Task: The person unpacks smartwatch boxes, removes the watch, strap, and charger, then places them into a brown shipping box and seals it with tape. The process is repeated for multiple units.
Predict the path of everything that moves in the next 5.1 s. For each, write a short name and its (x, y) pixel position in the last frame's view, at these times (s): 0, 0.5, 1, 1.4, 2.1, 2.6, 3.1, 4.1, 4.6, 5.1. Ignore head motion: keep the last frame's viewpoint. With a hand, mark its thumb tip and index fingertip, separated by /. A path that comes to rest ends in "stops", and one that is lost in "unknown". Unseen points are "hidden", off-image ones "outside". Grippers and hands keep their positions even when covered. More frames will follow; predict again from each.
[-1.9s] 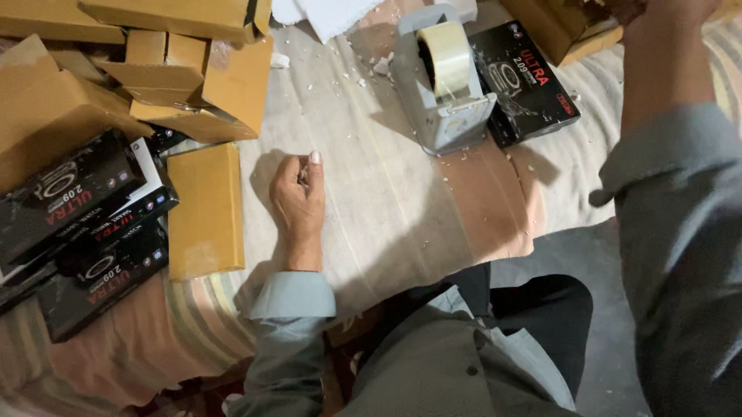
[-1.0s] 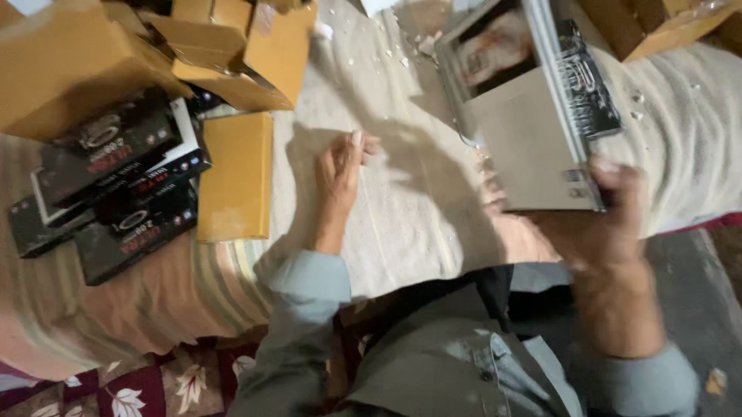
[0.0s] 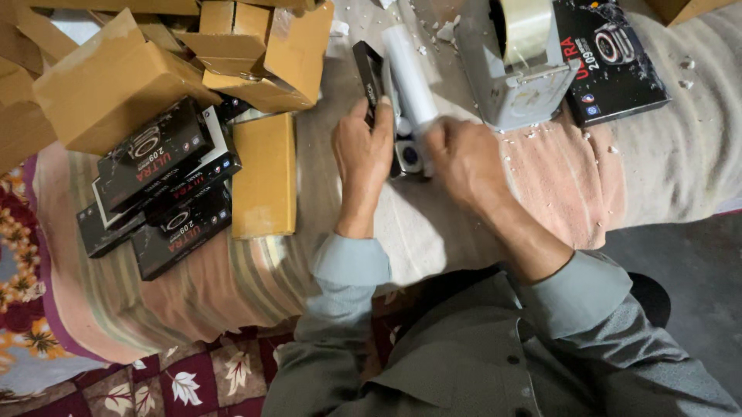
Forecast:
black ULTRA smartwatch box lid: (371, 87) (431, 99) (330, 100) (336, 140) stops
white smartwatch box tray: (410, 83) (460, 88) (452, 82) (459, 113) (339, 105) (397, 92) (400, 97) (415, 145) stops
smartwatch body: (408, 155) (408, 155) (408, 155) (416, 165) (423, 174) (451, 107) (436, 83) (456, 97) (471, 104) (469, 100)
left hand: (383, 101)/(381, 115) (447, 126)/(413, 73) (372, 136)/(322, 85) (434, 156)/(420, 90) (322, 97)/(327, 88) (378, 81)/(384, 79) (383, 84)/(390, 84) (397, 140)/(393, 118) (399, 134)/(400, 118) (397, 127)/(402, 119)
right hand: (426, 126)/(435, 126) (463, 135)/(478, 110) (478, 151)/(490, 118) (510, 115)/(488, 102) (418, 191)/(421, 160) (474, 109)/(458, 98) (447, 97)/(443, 72) (480, 91)/(448, 91) (482, 87)/(463, 90) (496, 87)/(449, 96)

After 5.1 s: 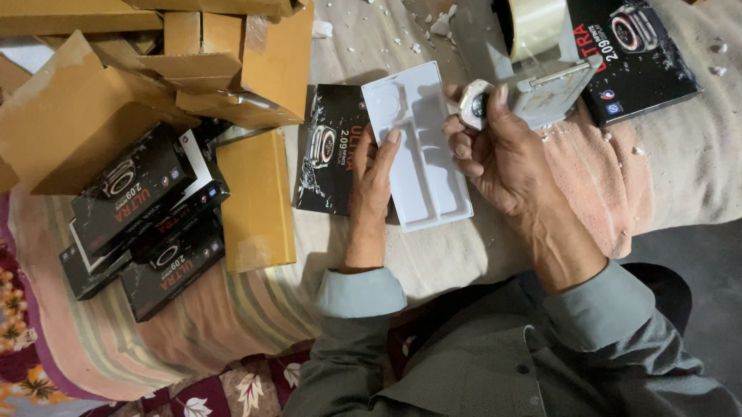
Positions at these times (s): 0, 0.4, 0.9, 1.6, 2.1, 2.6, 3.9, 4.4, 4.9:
white smartwatch box tray: (417, 146) (418, 147) (421, 149) (421, 166) (417, 148) (412, 153) (405, 143) stops
smartwatch body: (475, 104) (471, 109) (470, 119) (401, 102) (405, 103) (388, 108) (373, 102) stops
white charger with cable: hidden hidden hidden hidden hidden hidden (472, 167) (473, 129) (482, 113)
left hand: (394, 133)/(399, 122) (393, 133)/(399, 120) (392, 131)/(401, 119) (401, 142)/(401, 125) (397, 138)/(391, 115) (398, 142)/(394, 123) (379, 145)/(377, 122) (379, 146)/(377, 120) (380, 147)/(376, 115)
right hand: (505, 86)/(451, 96) (507, 89)/(455, 86) (501, 96)/(450, 96) (383, 108)/(382, 82) (408, 88)/(428, 69) (406, 116)/(410, 104) (483, 160)/(474, 138) (484, 153)/(496, 144) (477, 144)/(481, 142)

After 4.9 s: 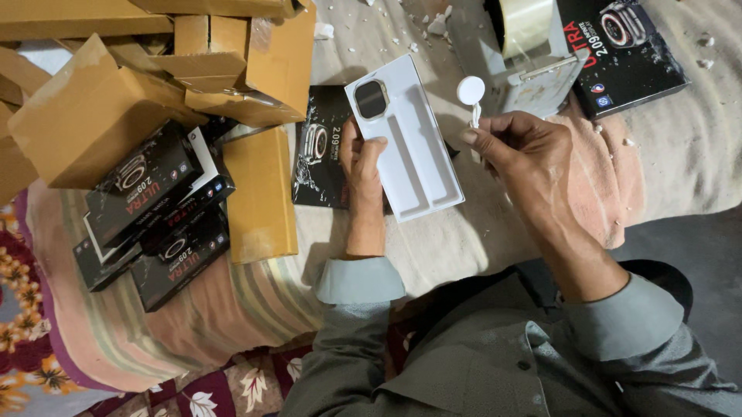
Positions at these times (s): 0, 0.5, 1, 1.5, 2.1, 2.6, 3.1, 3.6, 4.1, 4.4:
white smartwatch box tray: (405, 138) (400, 139) (407, 130) (369, 126) (371, 131) (387, 134) (389, 132) (402, 138) (401, 142) (396, 138)
smartwatch body: (371, 100) (370, 100) (382, 93) (320, 98) (329, 99) (349, 98) (352, 96) (372, 95) (370, 96) (363, 99)
white charger with cable: (474, 102) (424, 130) (385, 137) (355, 160) (357, 160) (371, 160) (374, 160) (385, 164) stops
black ribbed strap half: (449, 149) (449, 149) (449, 149) (449, 149) (449, 149) (471, 140) (464, 123) (505, 128) (416, 148) (413, 148)
black strap half with buckle: hidden hidden hidden hidden hidden hidden hidden (479, 148) (479, 148) (459, 133)
left hand: (378, 141)/(373, 110) (376, 134)/(372, 111) (391, 133)/(373, 106) (347, 138)/(335, 101) (348, 141)/(339, 105) (360, 136)/(354, 106) (362, 135)/(358, 107) (377, 136)/(373, 112) (377, 138)/(377, 118) (372, 139)/(370, 119)
right hand: (470, 133)/(475, 131) (439, 141)/(436, 133) (401, 155)/(413, 152) (459, 143)/(453, 116) (445, 148)/(442, 109) (483, 172)/(503, 133) (495, 152)/(504, 127) (515, 72)/(503, 60) (402, 96)/(387, 72) (484, 143)/(481, 131)

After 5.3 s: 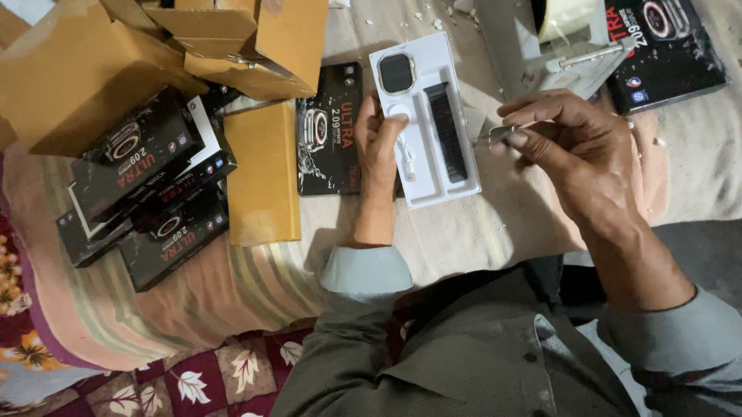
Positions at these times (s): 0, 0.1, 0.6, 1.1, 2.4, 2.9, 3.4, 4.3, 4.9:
white smartwatch box tray: (425, 120) (425, 122) (425, 120) (422, 119) (416, 123) (407, 115) (415, 117) (421, 122) (423, 121)
smartwatch body: (395, 73) (395, 76) (398, 74) (395, 74) (387, 78) (374, 73) (383, 76) (393, 76) (394, 73)
white charger with cable: (406, 148) (405, 150) (408, 149) (404, 149) (398, 154) (389, 146) (398, 150) (404, 155) (402, 148)
black ribbed strap half: (446, 132) (445, 134) (446, 133) (442, 127) (446, 172) (446, 164) (451, 165) (451, 177) (454, 166)
black strap half with buckle: (496, 137) (490, 151) (488, 139) (488, 143) (434, 128) (430, 118) (437, 122) (436, 117) hidden
white leaflet with QR codes: (474, 123) (474, 123) (474, 123) (474, 123) (474, 123) (462, 117) (500, 139) (482, 158) (429, 145)
left hand: (399, 119)/(400, 93) (401, 119)/(401, 94) (400, 119)/(400, 94) (398, 120)/(397, 94) (391, 121)/(387, 89) (380, 121)/(381, 90) (392, 121)/(386, 96) (397, 120)/(395, 94) (397, 115)/(398, 89)
right hand: (513, 137)/(512, 122) (513, 140)/(511, 123) (523, 126)/(517, 122) (511, 145)/(518, 145) (510, 144)/(491, 133) (466, 126)/(478, 115) (528, 148)/(541, 144) (507, 148)/(501, 140) (433, 113)/(414, 99)

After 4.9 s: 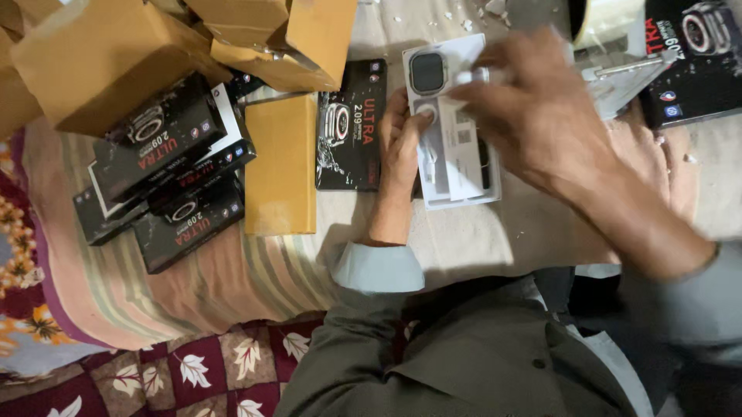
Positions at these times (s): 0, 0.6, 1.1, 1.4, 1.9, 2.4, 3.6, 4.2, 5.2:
black ULTRA smartwatch box lid: (350, 125) (350, 125) (350, 125) (350, 125) (375, 105) (343, 128) (503, 95) (497, 145) (535, 174)
white smartwatch box tray: (452, 122) (468, 117) (474, 122) (482, 125) (490, 155) (560, 173) (542, 171) (523, 176) hidden
smartwatch body: (427, 72) (448, 68) (459, 72) (475, 69) (493, 99) (582, 103) (562, 105) (538, 116) hidden
white charger with cable: (429, 148) (438, 150) (442, 160) (447, 151) (455, 166) (505, 178) (497, 170) hidden hidden
black ribbed strap half: (485, 168) (486, 174) (487, 178) (488, 177) (487, 205) (536, 232) (524, 227) (506, 225) hidden
black strap half with buckle: hidden hidden (492, 129) (503, 132) (507, 158) (580, 180) (563, 177) (537, 178) hidden
white leaflet with QR codes: (463, 145) (483, 141) (468, 135) (474, 137) (478, 164) (543, 182) (527, 182) (505, 184) hidden
left hand: (426, 115)/(429, 88) (454, 115)/(449, 84) (465, 124)/(452, 74) (456, 109)/(444, 73) (405, 117)/(360, 93) (420, 97)/(385, 78) (470, 136)/(452, 118) (498, 186)/(481, 139) (490, 228)/(570, 162)
right hand: (469, 113)/(451, 98) (498, 137)/(496, 138) (501, 136)/(499, 137) (507, 141)/(496, 138) (511, 178)/(507, 168) (576, 210)/(572, 188) (560, 211)/(557, 195) (530, 202)/(530, 183) (583, 175)/(573, 160)

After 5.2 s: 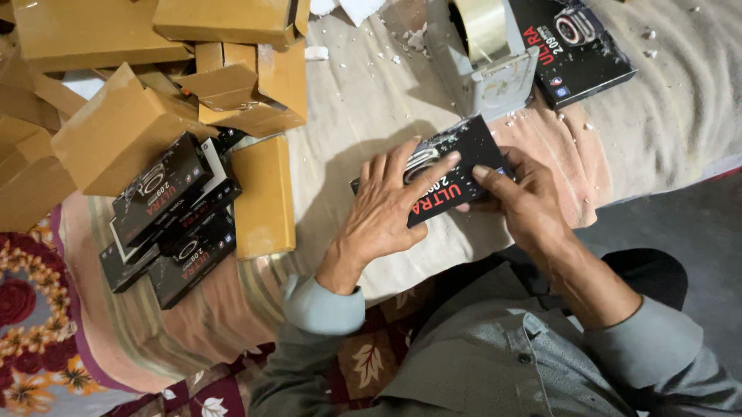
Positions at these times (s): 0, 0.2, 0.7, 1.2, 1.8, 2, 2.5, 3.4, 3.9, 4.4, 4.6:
black ULTRA smartwatch box lid: (435, 171) (420, 164) (373, 131) (385, 132) stops
flat brown shipping box: (263, 197) (263, 197) (263, 197) (241, 225) (294, 175) (412, 142) (421, 150) (496, 185) (488, 225) (427, 193) (371, 198)
left hand: (422, 226)/(455, 156) (412, 212)/(438, 139) (390, 175)/(400, 116) (299, 158)/(263, 136) (322, 176)/(260, 123) (429, 188)/(340, 111) (433, 196)/(396, 128) (445, 181)/(449, 148) (442, 179)/(469, 178) (373, 188)/(392, 177) (308, 210)/(335, 184)
right hand: (478, 166)/(473, 155) (463, 153)/(458, 139) (438, 167)/(431, 135) (424, 156)/(414, 129) (438, 166)/(438, 144) (445, 192)/(453, 126) (453, 201)/(455, 158) (534, 149)/(517, 156) (535, 156)/(529, 160) (474, 177)/(470, 144) (421, 155)/(417, 139)

